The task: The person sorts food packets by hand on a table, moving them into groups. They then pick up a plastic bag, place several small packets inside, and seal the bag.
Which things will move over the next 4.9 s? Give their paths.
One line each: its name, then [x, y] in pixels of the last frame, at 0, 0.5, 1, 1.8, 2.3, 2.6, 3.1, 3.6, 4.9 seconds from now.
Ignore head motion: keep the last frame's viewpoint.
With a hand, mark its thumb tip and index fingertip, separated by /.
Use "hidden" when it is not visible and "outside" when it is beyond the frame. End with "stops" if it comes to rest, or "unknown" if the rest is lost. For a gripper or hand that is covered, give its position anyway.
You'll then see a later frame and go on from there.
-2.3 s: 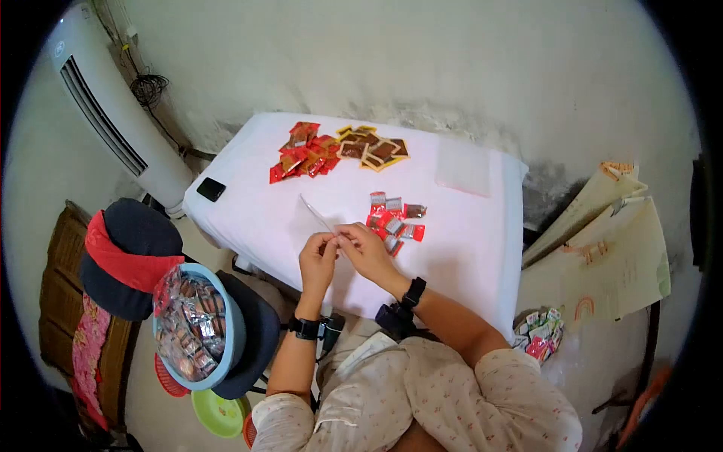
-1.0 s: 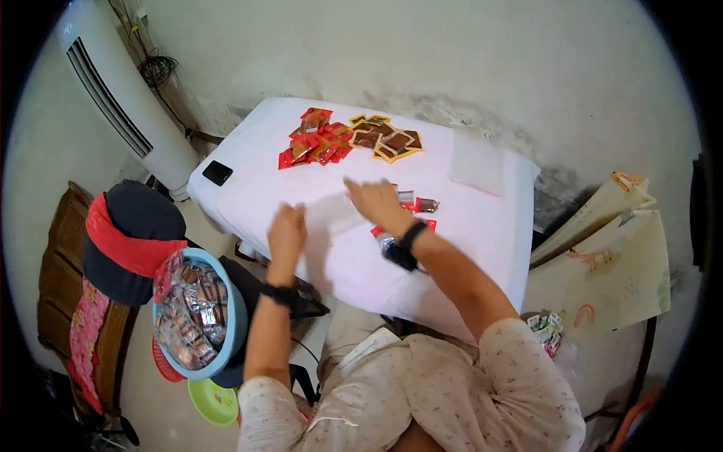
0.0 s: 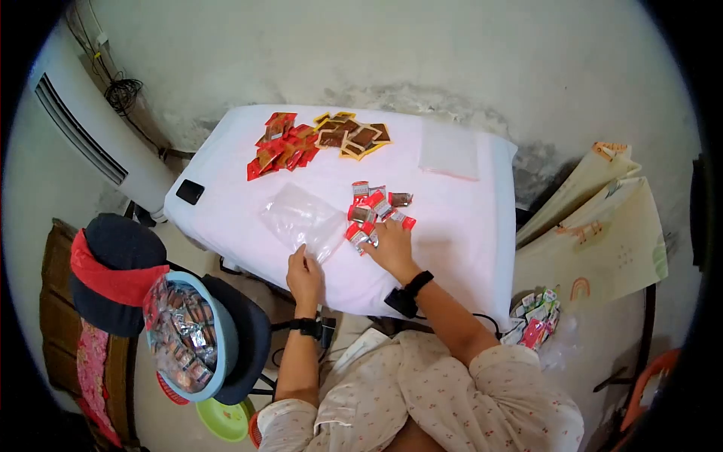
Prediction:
small red and silver snack packet: [357, 237] [361, 240] [312, 239] [299, 213] stops
small red and silver snack packet: [355, 246] [355, 246] [355, 246] [355, 246] [372, 239] [360, 245] [296, 243] [289, 234] [289, 234]
small red and silver snack packet: [380, 205] [380, 205] [380, 205] [380, 205] [380, 205] [380, 205] [380, 205] [380, 205] [328, 253]
left hand: [309, 254]/[304, 243] [314, 257]/[309, 245] [320, 264]/[317, 251] [320, 270]/[315, 255] [316, 270]/[309, 255] [315, 269]/[310, 257] [318, 268]/[312, 255] [314, 268]/[303, 255] [313, 261]/[310, 247]
right hand: [364, 243]/[378, 228] [373, 243]/[373, 231] [333, 241]/[331, 230] [346, 199]/[321, 207] [382, 244]/[389, 232] [374, 246]/[380, 237] [320, 245]/[320, 237] [329, 214]/[305, 225] [338, 254]/[340, 251]

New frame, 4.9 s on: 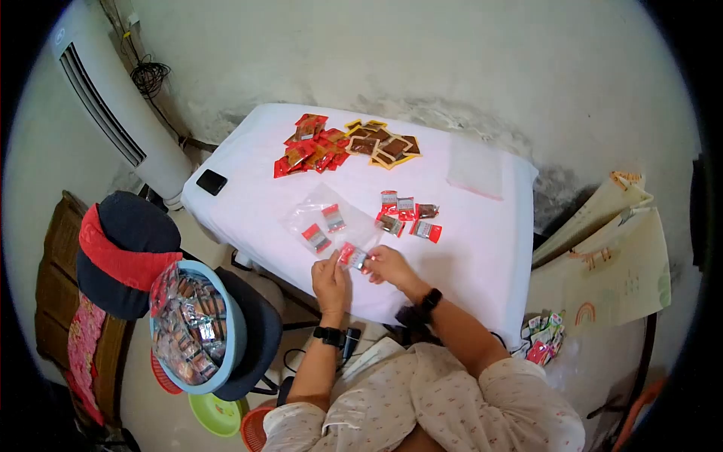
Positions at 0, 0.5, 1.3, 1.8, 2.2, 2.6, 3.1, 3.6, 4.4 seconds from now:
clear zip plastic bag: [330, 225] [329, 222] [356, 242] [343, 238] [365, 235] [349, 228] [344, 222] [350, 221] [355, 227]
small red and silver snack packet: [354, 258] [323, 228] hidden hidden hidden [335, 227] [335, 227] hidden hidden
small red and silver snack packet: [426, 231] [426, 231] [424, 231] [418, 237] [416, 252] [378, 259] [356, 230] [354, 219] [358, 221]
left hand: [338, 264]/[337, 250] [338, 265]/[338, 254] [366, 254]/[359, 236] [376, 232]/[375, 224] [387, 248]/[389, 229] [357, 262]/[357, 258] [359, 261]/[358, 259] [355, 263]/[355, 259] [355, 270]/[353, 266]
right hand: [364, 259]/[365, 256] [342, 242]/[332, 233] [435, 236]/[440, 233] [434, 241]/[435, 240] [417, 253]/[419, 251] [379, 259]/[382, 256] [366, 232]/[362, 220] [368, 229]/[360, 222] [404, 228]/[410, 223]

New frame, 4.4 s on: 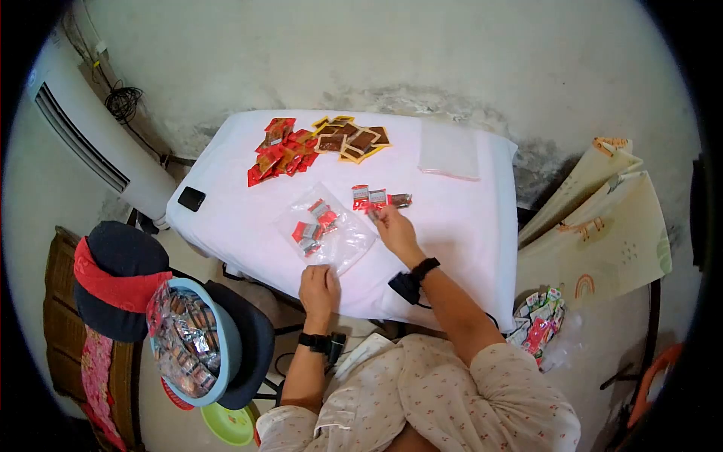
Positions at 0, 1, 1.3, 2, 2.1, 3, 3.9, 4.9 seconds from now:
small red and silver snack packet: [374, 215] [323, 226] hidden hidden hidden hidden hidden hidden
small red and silver snack packet: [399, 200] [399, 200] [399, 200] [391, 223] [376, 252] [312, 225] hidden hidden
small red and silver snack packet: [378, 198] [378, 198] [378, 198] [378, 198] [378, 198] [378, 198] [380, 198] [345, 258]
left hand: [330, 269]/[328, 266] [330, 263]/[329, 259] [329, 265]/[328, 258] [334, 269]/[332, 267] [333, 267]/[331, 265] [331, 269]/[329, 265] [336, 263]/[332, 252] [331, 253]/[329, 252]
right hand: [378, 221]/[383, 215] [328, 221]/[321, 216] [349, 242]/[342, 235] [398, 224]/[396, 222] [384, 246]/[381, 248] [318, 237]/[312, 227] [382, 201]/[390, 198] [346, 247]/[346, 246]

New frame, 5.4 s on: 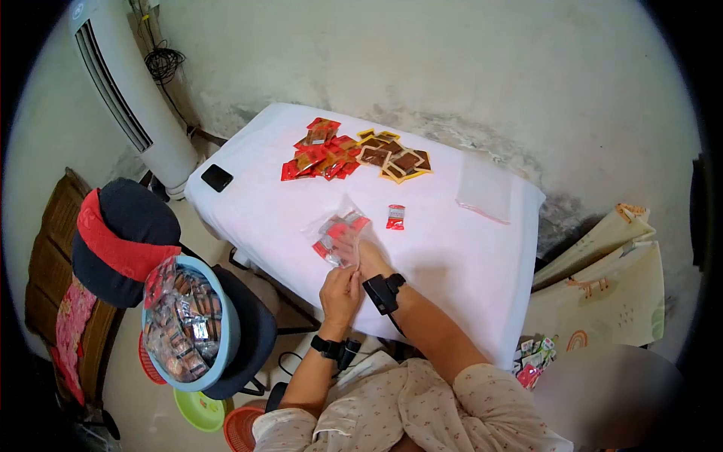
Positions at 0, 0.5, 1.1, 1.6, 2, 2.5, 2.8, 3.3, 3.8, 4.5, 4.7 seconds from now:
clear zip plastic bag: [347, 235] [356, 242] [361, 240] [357, 238] [352, 234] [357, 251] [362, 253] [390, 244] [393, 254] [417, 269] [419, 271]
small red and silver snack packet: [395, 217] [395, 217] [405, 210] [378, 256] [350, 224] hidden hidden hidden hidden hidden hidden
left hand: [356, 272]/[355, 268] [357, 273]/[357, 264] [370, 267]/[372, 254] [371, 266]/[372, 254] [365, 266]/[365, 255] [344, 277]/[331, 256] [336, 251]/[323, 229] [360, 243]/[364, 226] [360, 298]/[366, 286] [372, 230]/[373, 224] [374, 233]/[375, 229]
right hand: [352, 228]/[345, 226] [403, 242]/[397, 250] [405, 219]/[411, 218] [371, 256]/[368, 254] [353, 223]/[353, 212] [371, 279]/[370, 262] [397, 266]/[400, 249] [420, 281]/[421, 262] [425, 289]/[424, 286] [461, 230]/[457, 230] [463, 230]/[459, 229]

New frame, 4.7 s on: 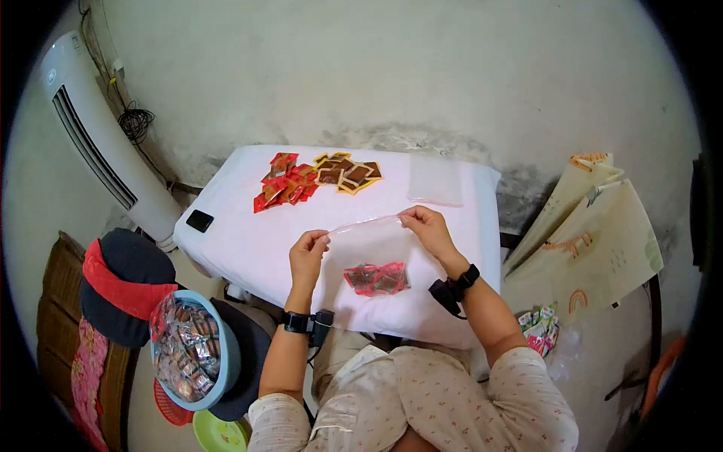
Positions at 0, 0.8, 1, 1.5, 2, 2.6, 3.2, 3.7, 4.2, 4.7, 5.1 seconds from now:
clear zip plastic bag: [371, 259] [374, 258] [376, 260] [380, 258] [374, 257] [375, 257] [379, 262] [378, 281] [381, 286] [389, 281] [384, 296]
left hand: [325, 234]/[327, 231] [337, 260]/[338, 256] [341, 265]/[342, 263] [353, 270]/[353, 268] [352, 273]/[351, 271] [353, 275]/[353, 276] [356, 281]/[356, 280] [358, 297]/[355, 294] [362, 304]/[358, 301] [381, 309]/[378, 306] [377, 316]/[376, 314]
right hand: [401, 215]/[398, 216] [414, 238]/[412, 238] [414, 242]/[412, 242] [369, 267]/[368, 258] [365, 271]/[366, 268] [365, 274]/[365, 269] [368, 282]/[369, 279] [374, 297]/[377, 294] [377, 301]/[379, 296] [390, 306]/[391, 302] [408, 310]/[409, 308]

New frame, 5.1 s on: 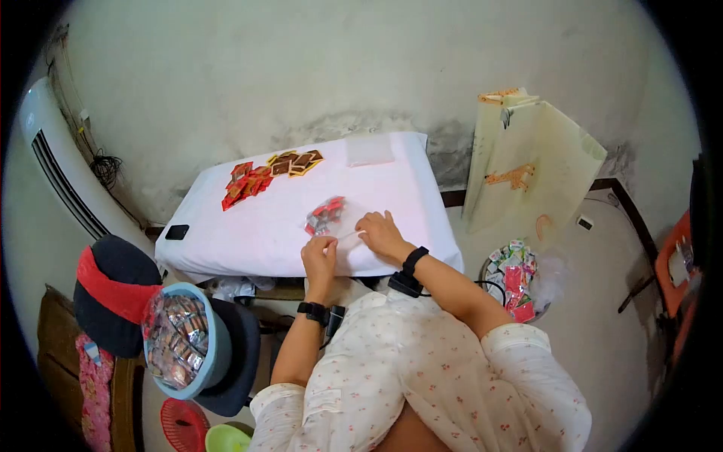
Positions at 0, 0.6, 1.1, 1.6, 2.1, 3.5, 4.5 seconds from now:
clear zip plastic bag: [336, 223] [332, 243] [345, 236] [345, 237] [346, 236] [358, 238] [358, 237]
left hand: [334, 241]/[332, 240] [316, 264]/[315, 263] [317, 235]/[315, 234] [320, 239]/[316, 235] [313, 238]/[311, 238] [358, 220]/[354, 216] [359, 221]/[353, 219]
right hand: [360, 233]/[361, 232] [362, 241]/[363, 240] [373, 224]/[373, 224] [366, 221]/[367, 219] [373, 214]/[373, 211] [362, 216]/[362, 215] [362, 219]/[361, 218]

